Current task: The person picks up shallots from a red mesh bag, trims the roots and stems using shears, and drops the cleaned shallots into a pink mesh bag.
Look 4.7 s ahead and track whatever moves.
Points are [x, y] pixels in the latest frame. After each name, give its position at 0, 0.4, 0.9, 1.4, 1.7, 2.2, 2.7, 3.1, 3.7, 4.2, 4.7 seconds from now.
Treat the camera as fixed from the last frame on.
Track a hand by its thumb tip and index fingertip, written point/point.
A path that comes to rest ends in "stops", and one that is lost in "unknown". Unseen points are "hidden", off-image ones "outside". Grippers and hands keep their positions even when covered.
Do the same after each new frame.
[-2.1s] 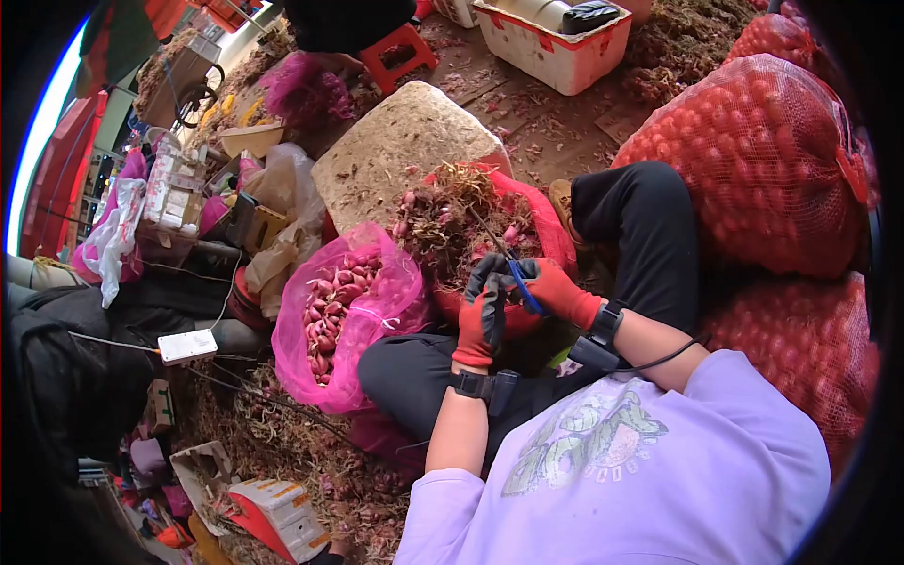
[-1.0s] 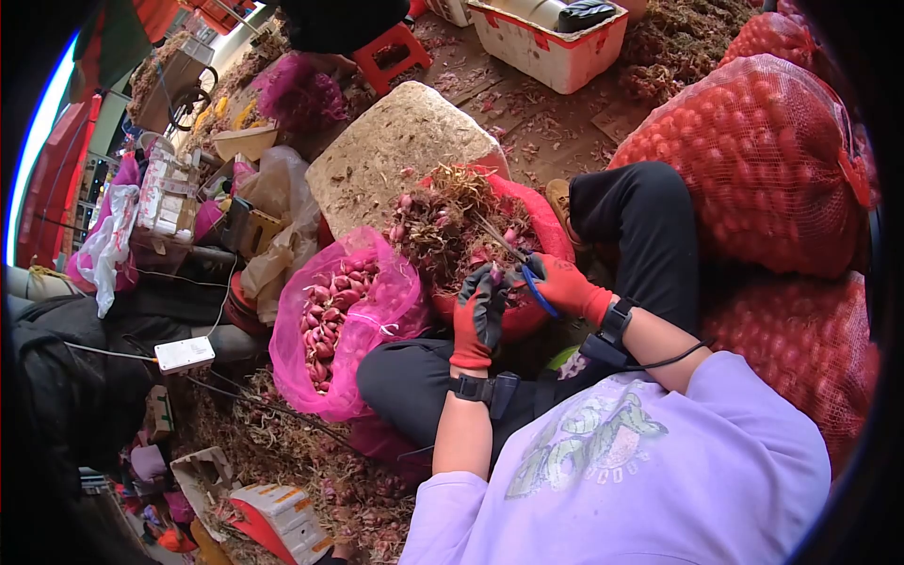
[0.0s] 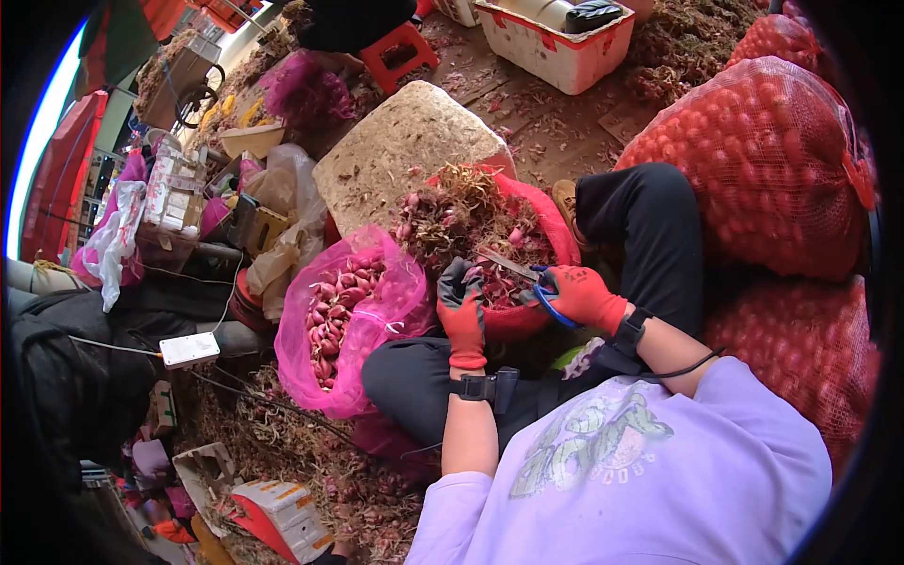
blue-handled shears: [531, 275] [524, 283] [533, 272] [550, 231] [486, 245] [505, 228] [523, 209] [511, 250] [521, 239] [515, 248] [527, 258]
plump pink shallot: hidden hidden hidden hidden hidden [487, 270] [495, 266] [498, 293] [498, 281] [504, 282] [476, 279]
left hand: [475, 286]/[458, 261] [476, 286]/[460, 261] [489, 287]/[476, 262] [386, 292]/[389, 275] [452, 276]/[451, 266] [484, 274]/[490, 265] [492, 270]/[497, 260] [486, 280]/[499, 280] [507, 279]/[503, 267] [514, 292]/[506, 268] [459, 277]/[480, 272]
right hand: [532, 300]/[547, 283] [526, 305]/[547, 285] [526, 293]/[532, 295] [541, 253]/[540, 252] [512, 247]/[508, 240] [523, 247]/[519, 232] [521, 240]/[518, 237] [514, 280]/[512, 276] [520, 267]/[522, 267] [516, 269]/[518, 266] [528, 281]/[536, 261]

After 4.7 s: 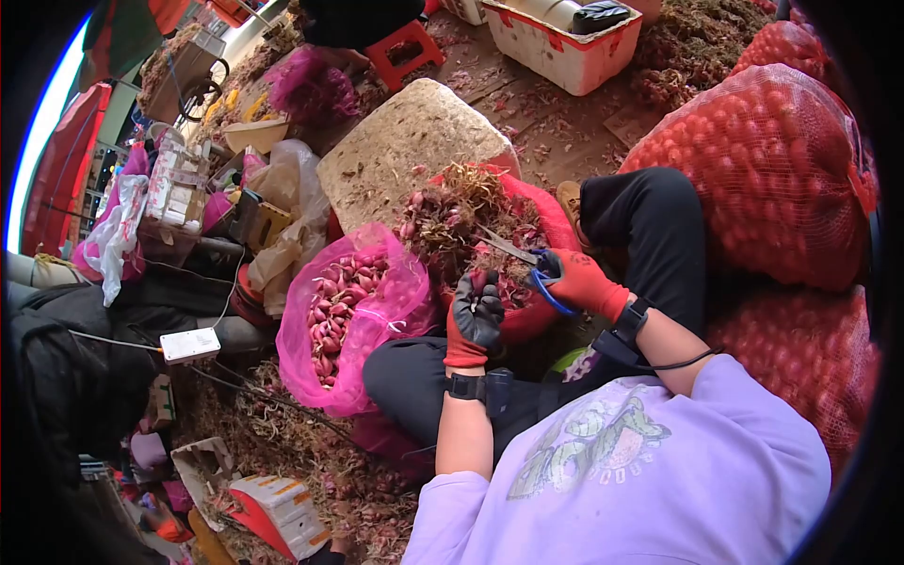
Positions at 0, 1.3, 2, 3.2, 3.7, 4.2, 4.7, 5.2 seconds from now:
blue-handled shears: [531, 260] [540, 283] [554, 282] [554, 277] [552, 283] [527, 243] [534, 264] [535, 284]
plump pink shallot: [479, 280] [484, 280] [490, 272] [494, 272] [491, 273] [509, 281] [474, 268] [485, 274]
left hand: [462, 277]/[483, 273] [467, 276]/[487, 277] [477, 280]/[488, 273] [505, 286]/[492, 258] [504, 286]/[489, 258] [509, 287]/[500, 260] [475, 275]/[470, 263] [488, 281]/[483, 267]
right hand: [531, 283]/[540, 263] [537, 319]/[557, 282] [556, 307]/[578, 283] [555, 299]/[575, 288] [554, 300]/[579, 297] [524, 274]/[517, 274] [532, 291]/[548, 265] [538, 299]/[558, 294]

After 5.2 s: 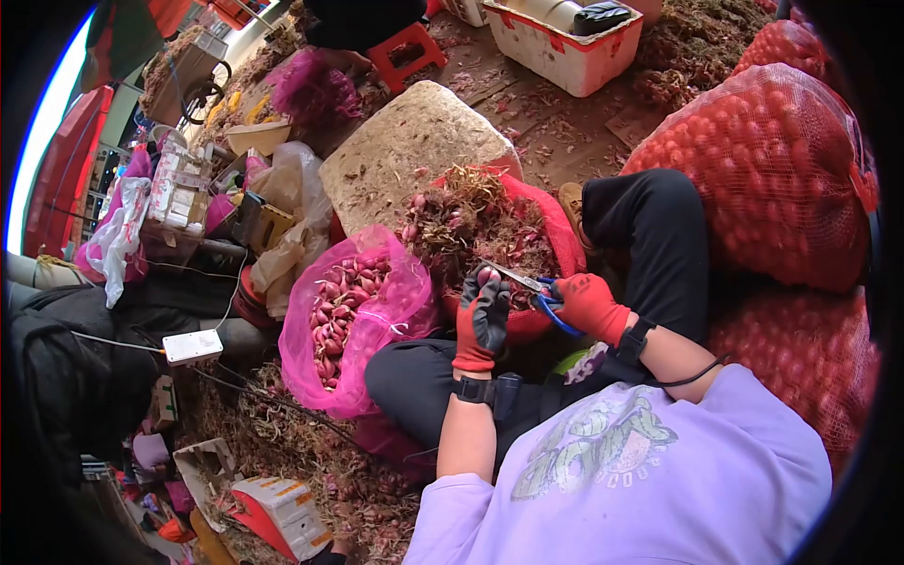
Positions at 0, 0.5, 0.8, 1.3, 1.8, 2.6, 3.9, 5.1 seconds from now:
blue-handled shears: [537, 287] [545, 289] [553, 283] [556, 271] [541, 256] [548, 217] [540, 204] [476, 258]
bunch of shallots with dry stems: [428, 227] [428, 227] [428, 227] [428, 227] [428, 227] [438, 218] [424, 222] [416, 249]
left hand: [490, 284]/[485, 269] [494, 283]/[479, 263] [493, 285]/[480, 264] [437, 269]/[434, 257] [542, 301]/[532, 275] [452, 227]/[444, 223] [423, 232]/[398, 203] [411, 249]/[412, 249]
right hand: [540, 301]/[560, 296] [546, 311]/[571, 300] [551, 305]/[569, 295] [551, 294]/[564, 288] [547, 263]/[557, 255] [567, 232]/[571, 221] [555, 221]/[558, 208] [482, 254]/[483, 288]

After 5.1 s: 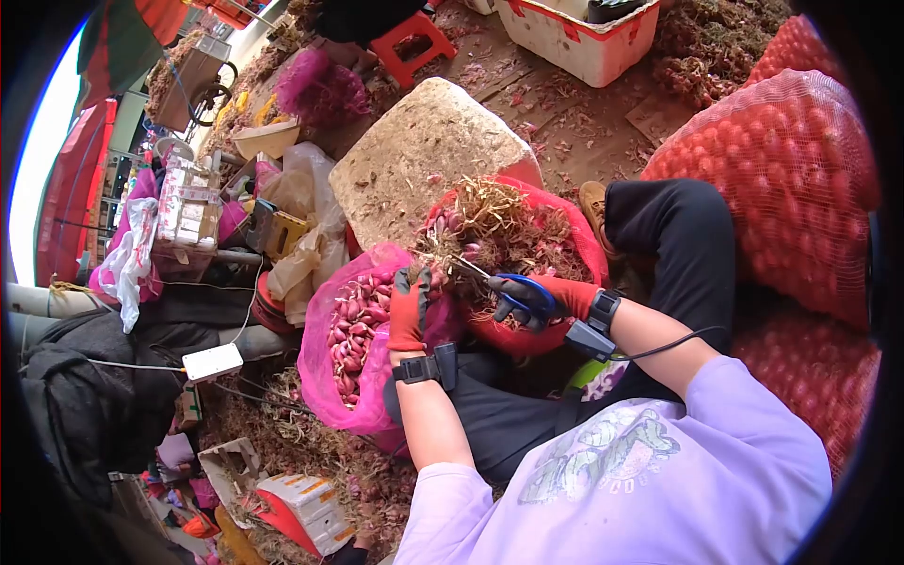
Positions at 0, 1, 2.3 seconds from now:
blue-handled shears: [493, 281] [491, 291] [539, 296]
left hand: [425, 271]/[427, 269] [393, 272]/[392, 265] [520, 307]/[530, 304]
right hand: [499, 278]/[500, 310] [491, 292]/[496, 326] [544, 323]/[548, 296]

